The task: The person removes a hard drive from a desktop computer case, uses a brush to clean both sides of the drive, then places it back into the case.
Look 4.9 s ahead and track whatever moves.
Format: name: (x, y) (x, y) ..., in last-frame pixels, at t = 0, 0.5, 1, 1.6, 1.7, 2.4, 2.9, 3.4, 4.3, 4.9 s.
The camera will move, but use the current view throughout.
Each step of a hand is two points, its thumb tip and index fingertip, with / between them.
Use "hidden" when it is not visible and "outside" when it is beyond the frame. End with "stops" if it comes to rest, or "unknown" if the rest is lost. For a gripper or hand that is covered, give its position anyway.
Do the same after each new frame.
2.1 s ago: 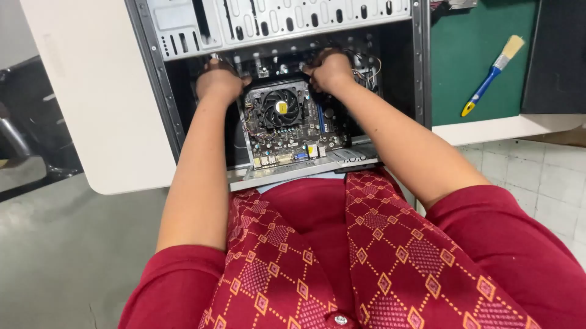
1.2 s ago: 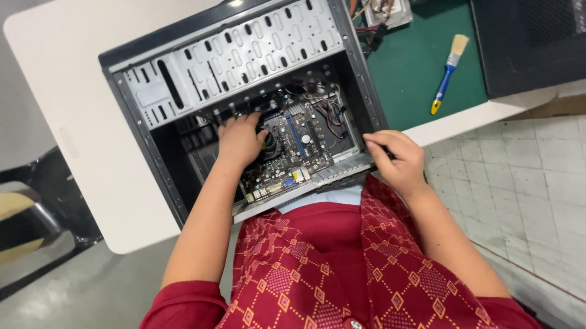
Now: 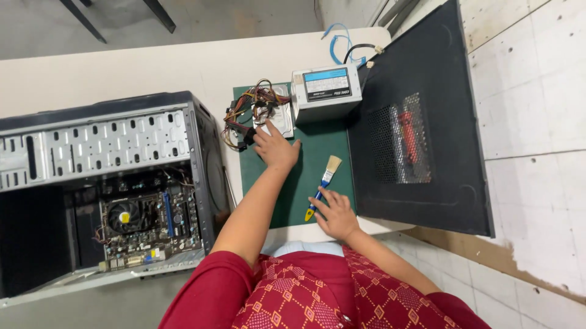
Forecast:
hard drive: (275, 115) (267, 123) (273, 142) (278, 179) (281, 182) (283, 208) (290, 210) (286, 218) (300, 223) (302, 225)
blue and yellow paintbrush: (322, 187) (322, 187) (322, 187) (322, 187) (323, 188) (340, 216) (355, 267) (359, 271) (381, 243) (376, 190)
left hand: (298, 143)/(265, 121) (289, 144)/(260, 125) (295, 162)/(268, 149) (273, 188)/(283, 189) (271, 196)/(286, 192) (260, 207)/(279, 194) (272, 198)/(296, 191) (269, 204)/(294, 198) (288, 210)/(305, 209) (295, 207)/(315, 202)
right hand: (315, 214)/(309, 198) (317, 217)/(309, 203) (316, 215)/(309, 201) (315, 212)/(309, 199) (315, 212)/(310, 200) (333, 204)/(332, 205) (304, 259)/(303, 258) (306, 262)/(309, 257) (303, 239)/(314, 233) (318, 183)/(328, 166)

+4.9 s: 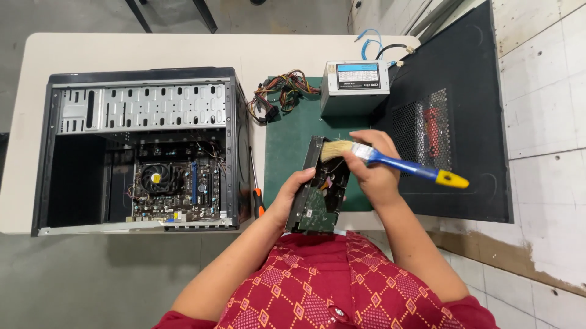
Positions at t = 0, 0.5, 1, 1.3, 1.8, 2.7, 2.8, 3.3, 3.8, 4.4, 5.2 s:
hard drive: (320, 186) (318, 186) (310, 181) (314, 182) (306, 178) (316, 187) (314, 187) (310, 177) (321, 189) (320, 188) (314, 181)
blue and yellow paintbrush: (396, 164) (397, 171) (388, 204) (395, 180) (381, 200) (377, 216) (376, 196) (377, 219) (394, 205) (390, 218) (385, 212)
left hand: (316, 169)/(335, 172) (318, 173)/(331, 166) (310, 171)/(319, 163) (315, 173)/(327, 160) (305, 169)/(314, 158) (313, 174)/(326, 170) (316, 178)/(324, 165) (311, 176)/(321, 162) (327, 190)/(340, 172) (321, 187)/(332, 168) (314, 181)/(326, 164)
right hand: (341, 150)/(353, 137) (347, 154)/(351, 147) (334, 189)/(338, 184) (344, 162)/(347, 159) (332, 194)/(337, 191) (321, 202)/(323, 192) (334, 178)/(334, 168) (323, 209)/(324, 202) (342, 183)/(341, 180) (339, 196)/(336, 195) (339, 194)/(335, 196)

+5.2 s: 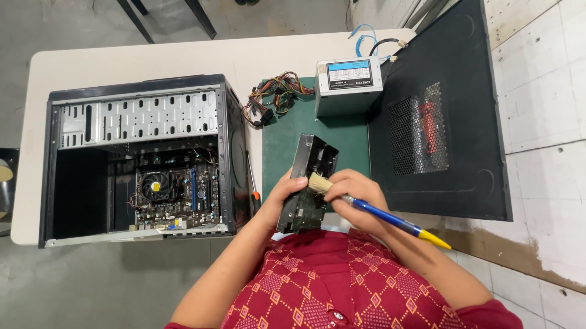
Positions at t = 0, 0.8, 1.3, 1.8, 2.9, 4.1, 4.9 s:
hard drive: (308, 184) (306, 186) (309, 189) (304, 182) (296, 190) (315, 190) (307, 178)
blue and yellow paintbrush: (378, 213) (390, 191) (372, 190) (377, 189) (413, 196) (367, 183) (377, 199)
left hand: (306, 184)/(320, 166) (304, 184)/(319, 162) (304, 170)/(329, 179) (288, 162)/(318, 168) (285, 169)/(313, 167) (305, 170)/(326, 177) (293, 156)/(322, 163)
right hand: (331, 197)/(327, 199) (350, 169)/(346, 171) (339, 165)/(335, 166) (343, 166)/(337, 167) (362, 173)/(366, 160) (330, 157)/(330, 151) (326, 189)/(330, 188)

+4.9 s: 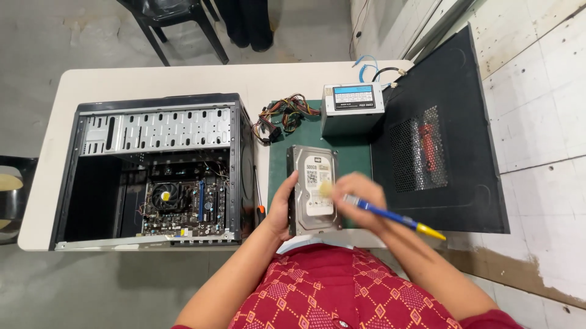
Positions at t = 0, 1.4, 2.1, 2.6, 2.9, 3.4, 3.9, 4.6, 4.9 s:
hard drive: (314, 190) (310, 189) (313, 193) (317, 196) (316, 199) (322, 203) (324, 205) (316, 210) (299, 207)
blue and yellow paintbrush: (381, 211) (364, 230) (405, 182) (402, 172) (387, 176) (406, 201) (399, 179) (406, 182) (386, 226)
left hand: (302, 169)/(328, 177) (302, 178)/(320, 186) (319, 221)/(320, 154) (314, 229)/(324, 167) (313, 229)/(323, 171) (318, 239)/(334, 177) (320, 241)/(332, 179) (331, 213)/(325, 163) (296, 174)/(321, 183)
right hand: (332, 201)/(336, 200) (317, 225)/(314, 223) (345, 168)/(350, 162) (340, 169)/(350, 169) (337, 172)/(343, 171) (341, 199)/(344, 195) (348, 176)/(351, 174) (352, 178)/(356, 172) (326, 223)/(331, 209)

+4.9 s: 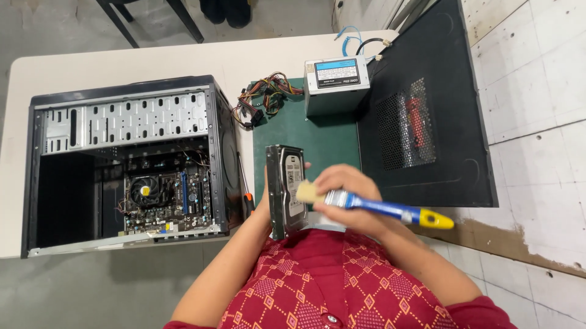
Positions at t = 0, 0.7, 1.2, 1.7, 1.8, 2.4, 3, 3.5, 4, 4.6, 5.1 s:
hard drive: (287, 191) (289, 190) (289, 187) (279, 179) (278, 174) (272, 173) (264, 175) (273, 178) (274, 178) (274, 174) (272, 174)
blue and yellow paintbrush: (375, 207) (336, 236) (334, 229) (340, 220) (348, 212) (348, 223) (341, 220) (342, 217) (341, 218) (338, 222) (340, 223)
left hand: (282, 157)/(308, 165) (286, 159)/(303, 174) (283, 164)/(302, 175) (258, 155)/(287, 163) (248, 158)/(273, 154) (251, 156)/(278, 163) (238, 158)/(267, 167) (247, 159)/(276, 171) (254, 159)/(278, 173) (260, 155)/(281, 168) (257, 155)/(279, 170)
right hand: (314, 208)/(319, 194) (289, 244)/(286, 238) (288, 235)/(287, 229) (294, 224)/(291, 218) (300, 218)/(297, 214) (308, 212)/(305, 206) (311, 208)/(311, 204) (326, 210)/(323, 206) (327, 213)/(323, 212) (315, 213)/(311, 211) (320, 213)/(313, 210)

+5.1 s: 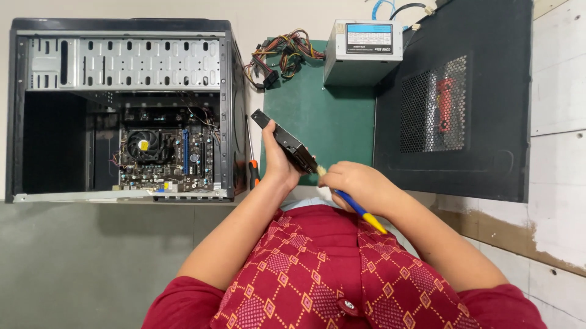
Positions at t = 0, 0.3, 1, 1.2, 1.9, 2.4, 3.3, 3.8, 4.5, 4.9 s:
hard drive: (285, 143) (287, 146) (288, 143) (286, 143) (296, 144) (310, 150) (291, 161) (319, 172) (344, 172) (321, 184)
blue and yellow paintbrush: (352, 202) (352, 198) (349, 203) (359, 202) (398, 160) (367, 196) (366, 179) (374, 180) (398, 157) (368, 157)
left hand: (272, 121)/(292, 139) (277, 123)/(295, 141) (277, 119)/(295, 140) (279, 121)/(297, 139) (280, 120)/(304, 140) (300, 129)/(324, 144) (273, 131)/(327, 154) (327, 167)/(304, 129) (322, 130)/(347, 132) (300, 144)/(333, 156)
right hand: (332, 190)/(324, 186) (325, 184)/(319, 180) (331, 192)/(329, 190) (328, 180)/(322, 176) (344, 165)/(338, 150) (314, 191)/(311, 179) (332, 152)/(330, 142) (357, 143)/(348, 134) (367, 133)/(369, 126) (335, 138)/(350, 115)

